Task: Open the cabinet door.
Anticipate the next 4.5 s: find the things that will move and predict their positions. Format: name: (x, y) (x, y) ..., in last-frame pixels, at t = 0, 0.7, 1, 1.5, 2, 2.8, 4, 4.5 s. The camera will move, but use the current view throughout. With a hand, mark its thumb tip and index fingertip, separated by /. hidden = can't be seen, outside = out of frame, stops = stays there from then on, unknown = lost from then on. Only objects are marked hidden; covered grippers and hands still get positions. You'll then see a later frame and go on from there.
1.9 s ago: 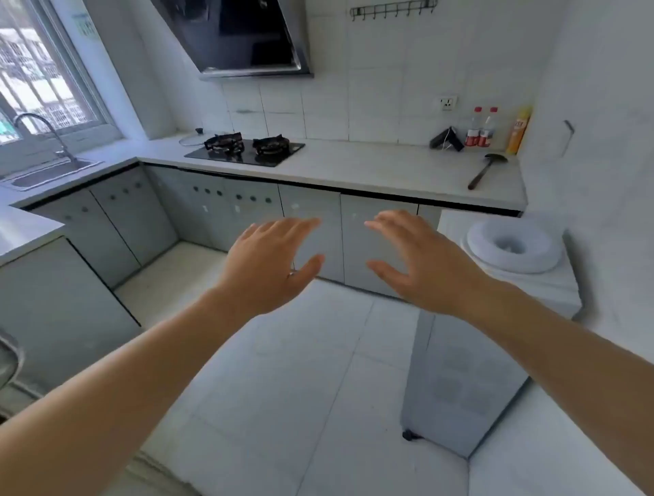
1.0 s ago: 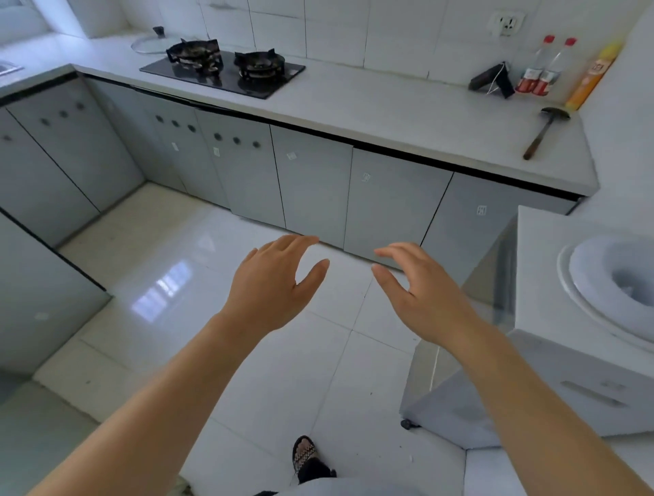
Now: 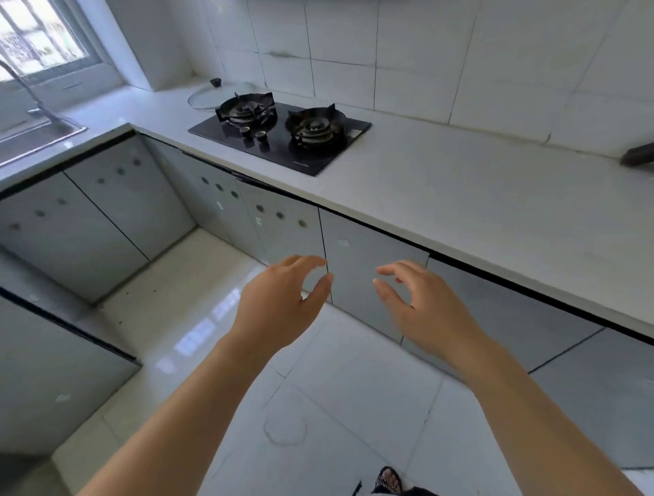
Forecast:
grey cabinet door with black trim: (501, 327) (501, 327) (501, 327) (501, 327) (501, 327) (473, 324) (465, 337) (465, 346)
left hand: (328, 272)/(326, 258) (385, 228)/(392, 223) (403, 244)/(410, 238) (409, 268)/(414, 259) (408, 267)/(417, 248) (411, 267)/(420, 248) (418, 298)/(427, 295) (417, 315)/(426, 311)
right hand: (376, 278)/(374, 269) (416, 248)/(423, 246) (431, 261)/(438, 260) (427, 277)/(435, 269) (437, 277)/(447, 267) (451, 282)/(464, 269) (442, 284)/(452, 281) (441, 300)/(450, 295)

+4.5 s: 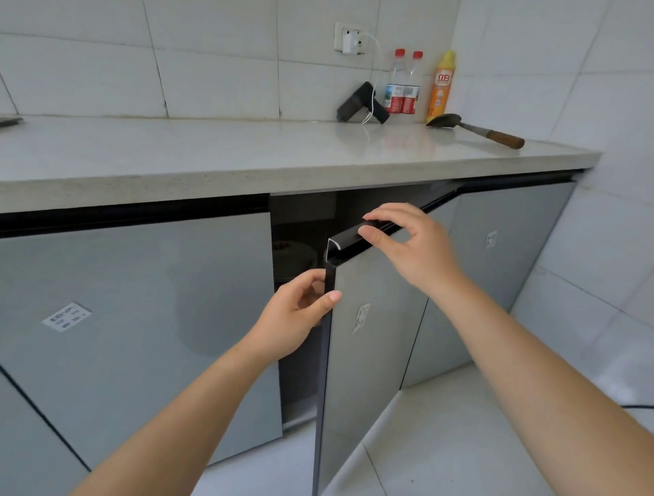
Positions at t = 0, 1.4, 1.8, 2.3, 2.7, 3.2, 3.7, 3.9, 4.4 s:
grey cabinet door with black trim: (380, 327) (493, 323) (495, 363) (538, 377) (561, 363) (577, 357) (573, 364) (584, 372) (457, 299)
left hand: (340, 292)/(344, 278) (582, 397)/(603, 354) (600, 285)/(614, 244) outside/(653, 253) outside outside outside (616, 276)/(621, 236) (324, 288)/(328, 255)
right hand: (360, 229)/(361, 219) outside/(622, 265) outside outside outside outside outside outside (387, 310)/(392, 281)

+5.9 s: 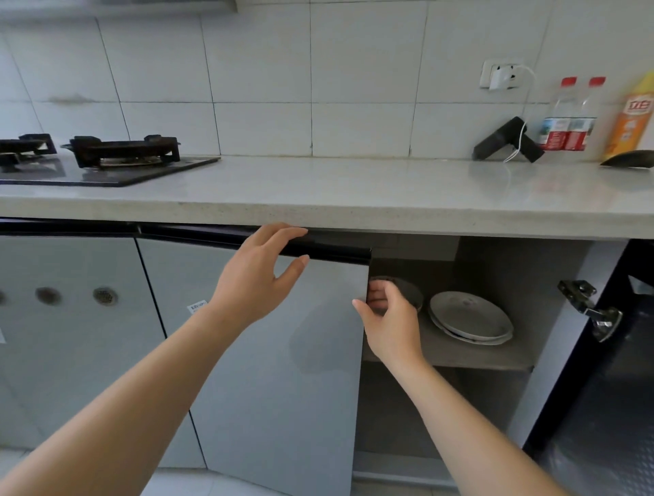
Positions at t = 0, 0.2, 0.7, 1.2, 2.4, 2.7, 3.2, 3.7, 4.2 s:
grey cabinet door with black trim: (271, 363) (276, 364) (290, 357) (260, 413) outside outside outside outside outside
left hand: (304, 255)/(304, 227) (310, 250)/(311, 232) (309, 253)/(311, 236) (283, 280)/(288, 257) (179, 329)/(204, 297) (198, 325)/(231, 306) (83, 382)/(145, 367) outside outside
right hand: (355, 299)/(364, 285) (355, 306)/(363, 292) (354, 313)/(361, 294) (332, 355)/(344, 335) (239, 458)/(242, 425) (245, 456)/(245, 423) (234, 405)/(233, 371) outside/(9, 333) outside

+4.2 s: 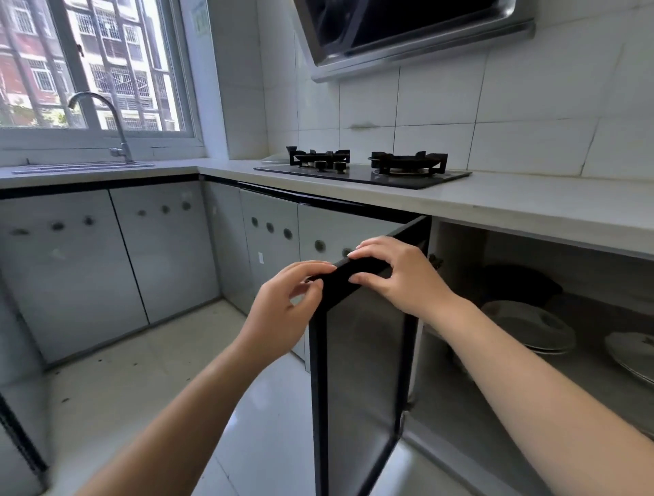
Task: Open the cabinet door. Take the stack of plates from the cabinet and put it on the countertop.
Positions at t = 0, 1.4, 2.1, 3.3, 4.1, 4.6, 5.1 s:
grey cabinet door with black trim: (363, 368) (344, 370) (429, 362) stops
stack of white plates with red and orange pattern: (634, 355) (634, 355) (634, 355) outside outside outside outside
left hand: (316, 283)/(336, 269) (347, 286)/(354, 259) (601, 401)/(609, 381) (633, 371)/(633, 362) (616, 369)/(619, 358) (617, 385)/(616, 368) (623, 388)/(622, 363)
right hand: (351, 279)/(348, 256) (438, 335)/(433, 302) outside outside outside outside outside

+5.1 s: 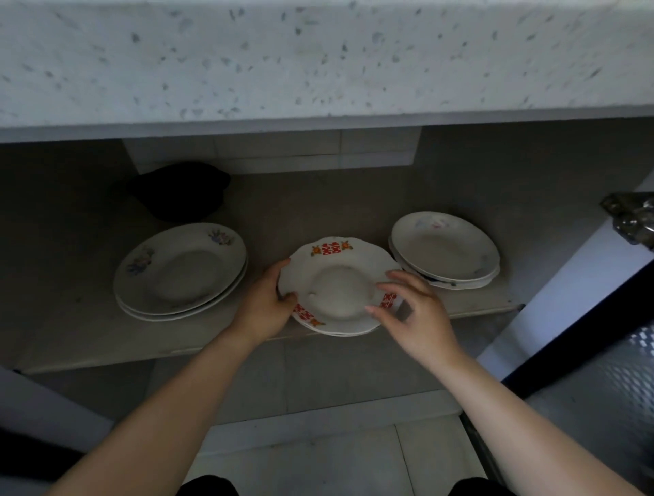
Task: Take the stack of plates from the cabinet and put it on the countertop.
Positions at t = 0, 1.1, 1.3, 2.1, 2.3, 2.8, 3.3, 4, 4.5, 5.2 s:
stack of white plates with red and orange pattern: (340, 286) (335, 305) (333, 315) (232, 367) (93, 444) hidden hidden hidden hidden hidden
left hand: (297, 297)/(292, 263) (287, 318)/(294, 283) (284, 329)/(287, 292) (157, 400)/(173, 338) outside unknown
right hand: (367, 309)/(376, 288) (381, 313)/(382, 287) (381, 322)/(385, 293) (312, 369)/(316, 324) (250, 429)/(259, 358) unknown

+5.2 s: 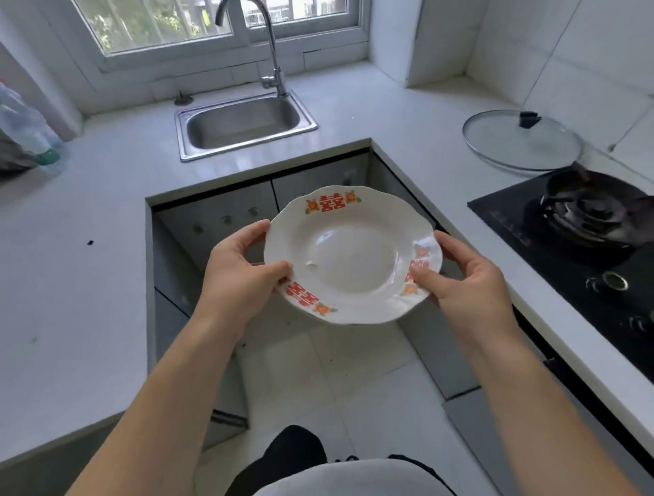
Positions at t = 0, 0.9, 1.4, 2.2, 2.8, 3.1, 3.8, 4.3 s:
stack of white plates with red and orange pattern: (353, 255) (407, 91) (431, 86) (456, 73) (462, 81) stops
left hand: (294, 266)/(271, 214) (373, 83)/(380, 66) (404, 81)/(407, 69) (434, 69)/(441, 62) (442, 78)/(445, 70) (442, 80)/(446, 72) (442, 91)/(449, 83) (443, 97)/(447, 95)
right hand: (412, 266)/(431, 226) (433, 99)/(448, 78) (453, 94)/(463, 80) (472, 84)/(478, 72) (478, 89)/(486, 83) (477, 94)/(487, 89) (456, 97)/(462, 94) (457, 104)/(459, 102)

